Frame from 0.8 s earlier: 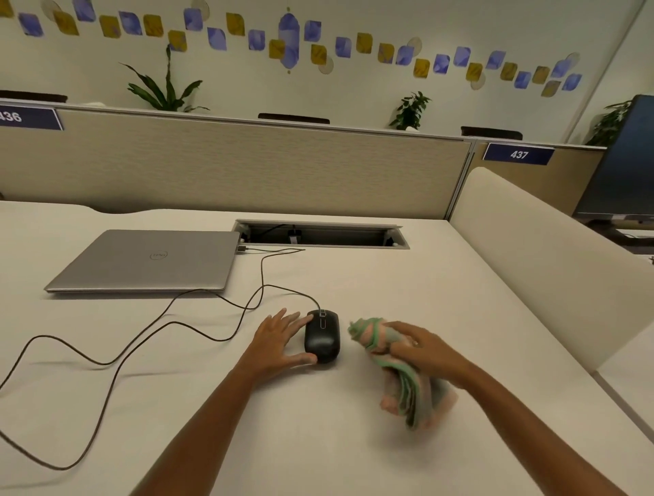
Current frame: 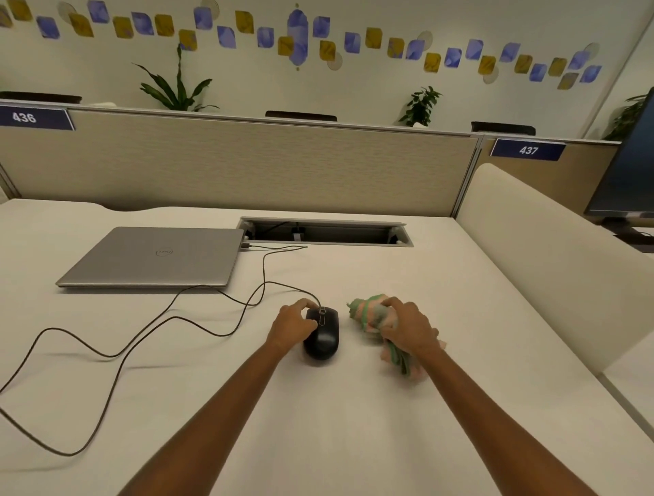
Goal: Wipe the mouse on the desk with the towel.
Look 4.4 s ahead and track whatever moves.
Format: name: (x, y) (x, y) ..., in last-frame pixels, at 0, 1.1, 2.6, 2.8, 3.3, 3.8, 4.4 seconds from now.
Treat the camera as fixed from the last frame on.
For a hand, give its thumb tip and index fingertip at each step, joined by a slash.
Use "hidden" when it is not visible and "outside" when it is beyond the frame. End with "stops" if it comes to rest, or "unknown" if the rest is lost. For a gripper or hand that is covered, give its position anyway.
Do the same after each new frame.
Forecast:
black wired mouse: (321, 332) (321, 332) hidden (318, 333) (320, 330) (322, 325) (286, 285)
pink and green striped towel: (390, 332) (401, 371) (336, 332) (332, 319) (345, 325) (402, 316) (367, 310)
left hand: (311, 325)/(316, 311) (283, 324)/(317, 309) (323, 335)/(280, 307) (339, 339)/(282, 311) (343, 339)/(284, 311) (342, 341)/(288, 304) (305, 295)/(252, 264)
right hand: (380, 327)/(382, 304) (408, 340)/(395, 321) (308, 324)/(308, 302) (307, 307)/(312, 290) (327, 315)/(324, 298) (389, 290)/(393, 281) (345, 300)/(353, 281)

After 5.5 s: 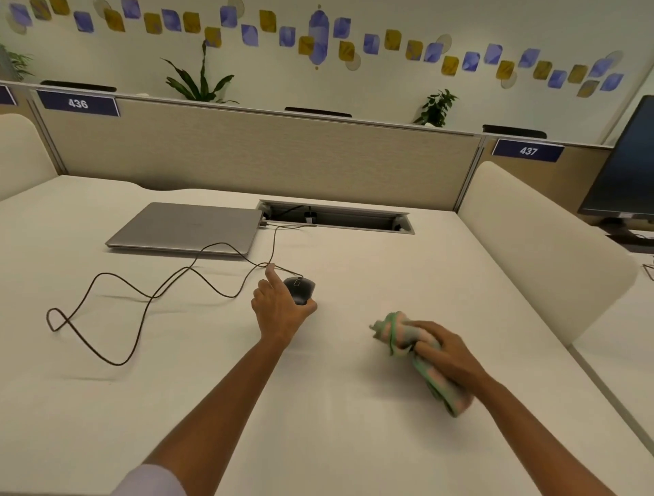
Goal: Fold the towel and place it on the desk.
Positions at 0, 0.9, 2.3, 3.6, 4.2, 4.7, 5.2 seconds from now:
black wired mouse: (298, 290) (307, 329) (322, 297) (325, 301) (325, 301) hidden hidden
pink and green striped towel: (422, 358) outside (382, 288) (392, 256) (390, 260) (402, 236) (398, 244)
left hand: (315, 301)/(271, 267) (323, 343)/(279, 303) (340, 309)/(296, 283) (370, 236)/(373, 232) (380, 226)/(383, 234) (394, 217)/(380, 220) (388, 239)/(383, 235)
right hand: (415, 349)/(401, 328) outside/(351, 495) (381, 272)/(376, 274) (412, 227)/(412, 230) (400, 254)/(402, 250) (412, 231)/(416, 223) (402, 223)/(404, 232)

